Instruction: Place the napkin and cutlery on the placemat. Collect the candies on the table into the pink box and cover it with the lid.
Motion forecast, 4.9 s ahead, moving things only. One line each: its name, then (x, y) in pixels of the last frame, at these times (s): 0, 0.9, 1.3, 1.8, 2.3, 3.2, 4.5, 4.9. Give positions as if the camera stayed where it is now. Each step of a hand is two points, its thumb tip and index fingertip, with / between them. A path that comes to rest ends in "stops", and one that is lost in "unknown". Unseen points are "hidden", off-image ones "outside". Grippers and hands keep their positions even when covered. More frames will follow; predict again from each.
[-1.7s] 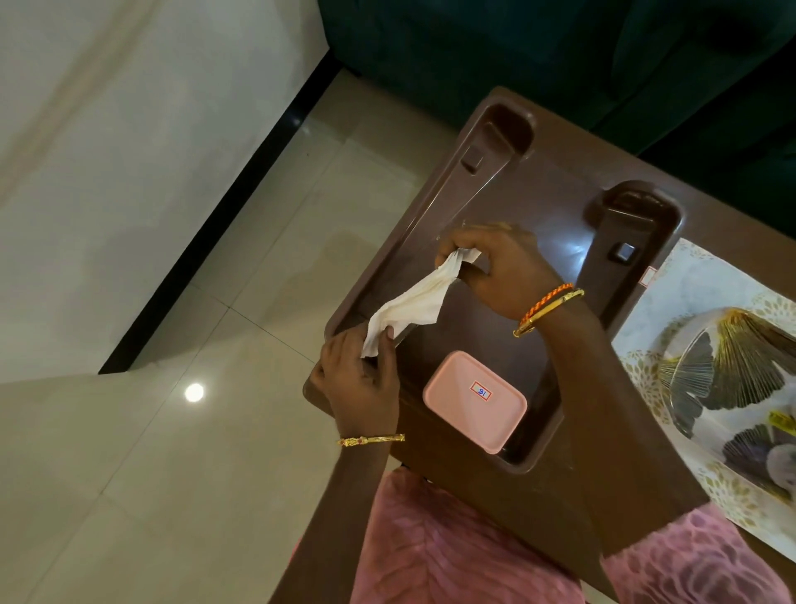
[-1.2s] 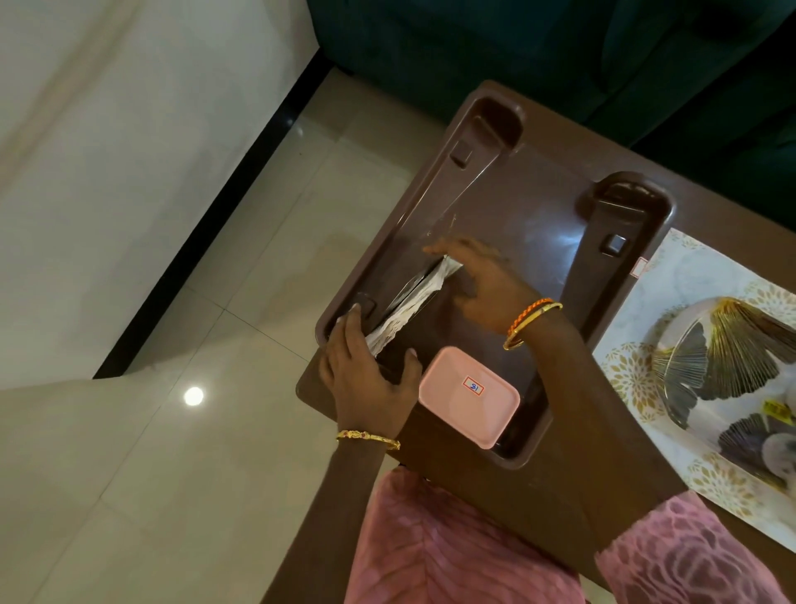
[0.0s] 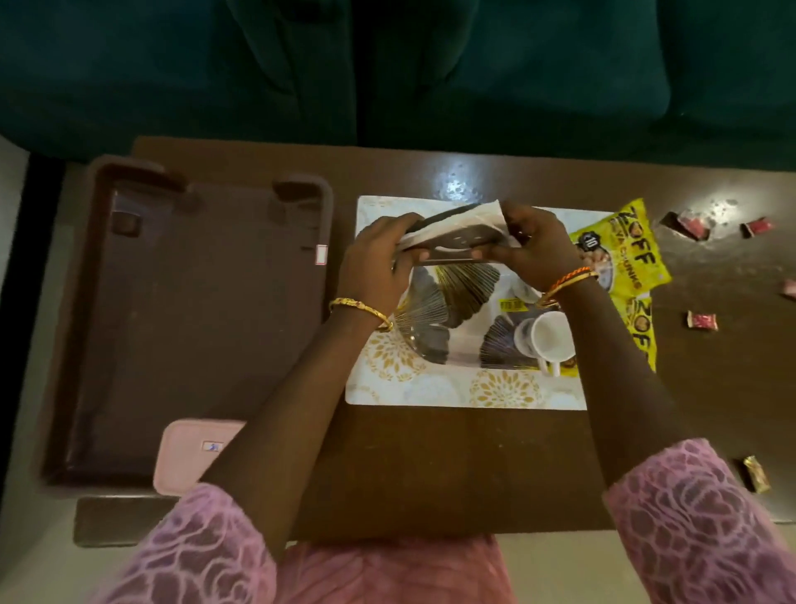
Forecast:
metal holder with white napkins: (455, 234) (488, 245) (487, 246) (480, 246) stops
clear plastic box: (201, 457) (201, 457) (201, 457) (201, 457) (211, 458) (267, 463) (643, 486) (677, 490)
pink lid: (197, 456) (197, 456) (197, 456) (197, 456) (209, 453) (267, 456) (666, 493) (712, 499)
left hand: (418, 249)/(419, 219) (452, 256)/(451, 230) (448, 262)/(441, 225) (381, 358)/(378, 349) (168, 464)/(162, 460) (189, 470)/(237, 444) (654, 437)/(628, 455) (658, 442)/(678, 462)
right hand: (476, 254)/(481, 221) (512, 257)/(511, 230) (512, 257)/(512, 224) (463, 297)/(460, 296) (248, 428)/(251, 408) (327, 430)/(318, 421) (680, 462)/(691, 460) (731, 469)/(717, 458)

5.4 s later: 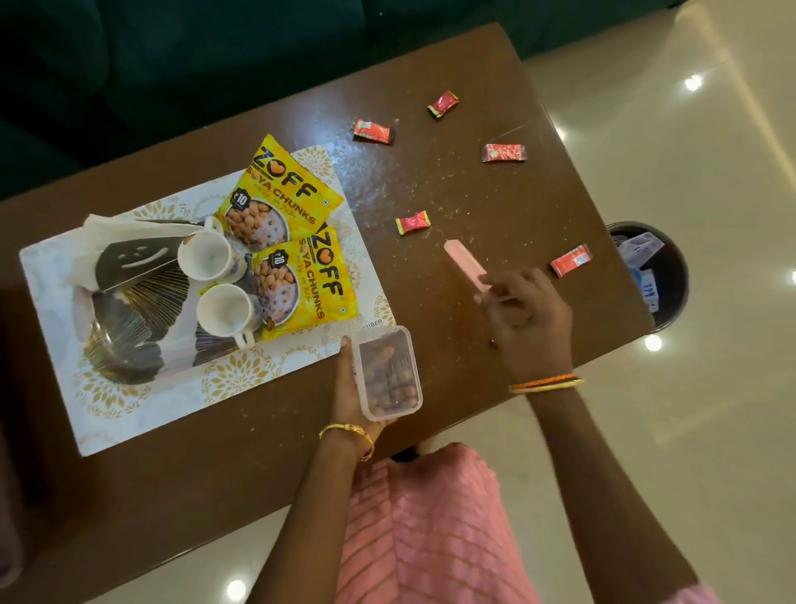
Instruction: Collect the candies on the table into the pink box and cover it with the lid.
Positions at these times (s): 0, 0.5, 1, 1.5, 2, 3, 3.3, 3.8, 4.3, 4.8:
clear plastic box: (387, 372) (388, 355) (398, 339) (414, 345) (419, 334) (394, 327) (386, 303) (402, 276) (443, 243) (439, 234)
pink lid: (469, 266) (438, 303) stops
yellow and red wrapped candy: (508, 346) (508, 346) (502, 335) (427, 364) (421, 339) (404, 325) (394, 304) (405, 278) (444, 248) (437, 236)
red wrapped candy: (571, 260) (571, 260) (571, 260) (571, 260) (572, 257) (397, 335) (383, 317) (396, 295) (431, 267) (429, 256)
pink candy with yellow ends: (413, 222) (413, 222) (413, 222) (413, 222) (413, 222) (413, 222) (413, 222) (418, 212) (461, 258) hidden
left hand: (348, 336)/(397, 348) (356, 321)/(400, 331) (370, 305)/(412, 319) (390, 309)/(421, 316) (389, 295)/(433, 312) (366, 294)/(412, 302) (355, 274)/(404, 279) (361, 258)/(407, 254) (404, 229)/(446, 229) (395, 216)/(429, 223)
right hand: (481, 300)/(479, 291) (462, 360)/(452, 343) (504, 345)/(505, 329) (435, 349)/(425, 341) (529, 261)/(556, 255) (407, 350)/(414, 353) (432, 235)/(427, 231) (422, 208)/(423, 204) (452, 239)/(454, 252) (510, 154)/(511, 137)

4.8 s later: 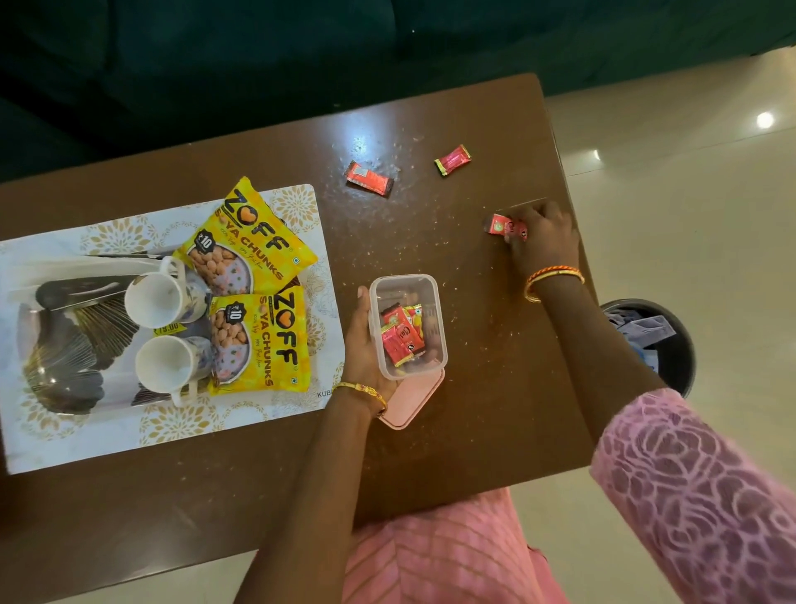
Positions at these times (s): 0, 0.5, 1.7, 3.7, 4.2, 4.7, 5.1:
clear plastic box: (408, 326) (423, 309) (392, 269) (376, 367) (321, 445) (313, 457) (312, 448)
pink lid: (412, 394) (412, 394) (412, 394) (412, 394) (400, 381) (343, 422) (308, 452)
yellow and red wrapped candy: (412, 316) (427, 303) hidden hidden hidden hidden hidden
red wrapped candy: (400, 334) (417, 319) hidden hidden hidden hidden hidden
red wrapped candy: (505, 225) (466, 242) (392, 280) hidden hidden hidden hidden
pink candy with yellow ends: (453, 159) (453, 159) (434, 195) hidden hidden hidden hidden
left hand: (367, 292)/(410, 295) (383, 280)/(424, 282) (351, 244)/(395, 242) (337, 330)/(386, 340) (317, 488)/(310, 458) (282, 413)/(322, 420) (280, 408)/(333, 412)
right hand: (515, 231)/(521, 211) (457, 257)/(467, 258) (444, 193)/(441, 193) (431, 367)/(434, 357) (380, 420)/(420, 370) (379, 446)/(370, 431) (332, 508)/(317, 475)

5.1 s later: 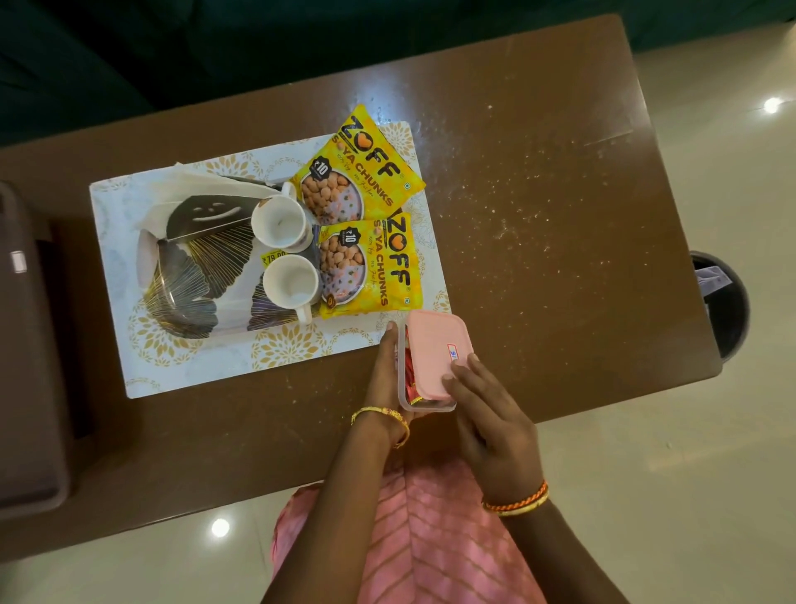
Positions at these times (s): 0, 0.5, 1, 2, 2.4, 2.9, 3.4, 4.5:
clear plastic box: (423, 366) (429, 373) (430, 383) (413, 415) (342, 401) (193, 348) (209, 298) (168, 296)
pink lid: (439, 355) (434, 369) (439, 377) (416, 410) (341, 395) (191, 341) (206, 289) (165, 282)
left hand: (395, 326)/(436, 336) (397, 331)/(429, 346) (420, 342)/(448, 348) (386, 363)/(425, 390) (313, 414)/(293, 421) (153, 355)/(156, 346) (174, 322)/(171, 299) (148, 326)/(150, 302)
right hand: (463, 406)/(449, 375) (463, 438)/(435, 391) (445, 346)/(447, 308) (443, 367)/(428, 370) (378, 391)/(379, 375) (224, 360)/(227, 354) (235, 312)/(241, 308) (187, 316)/(200, 311)

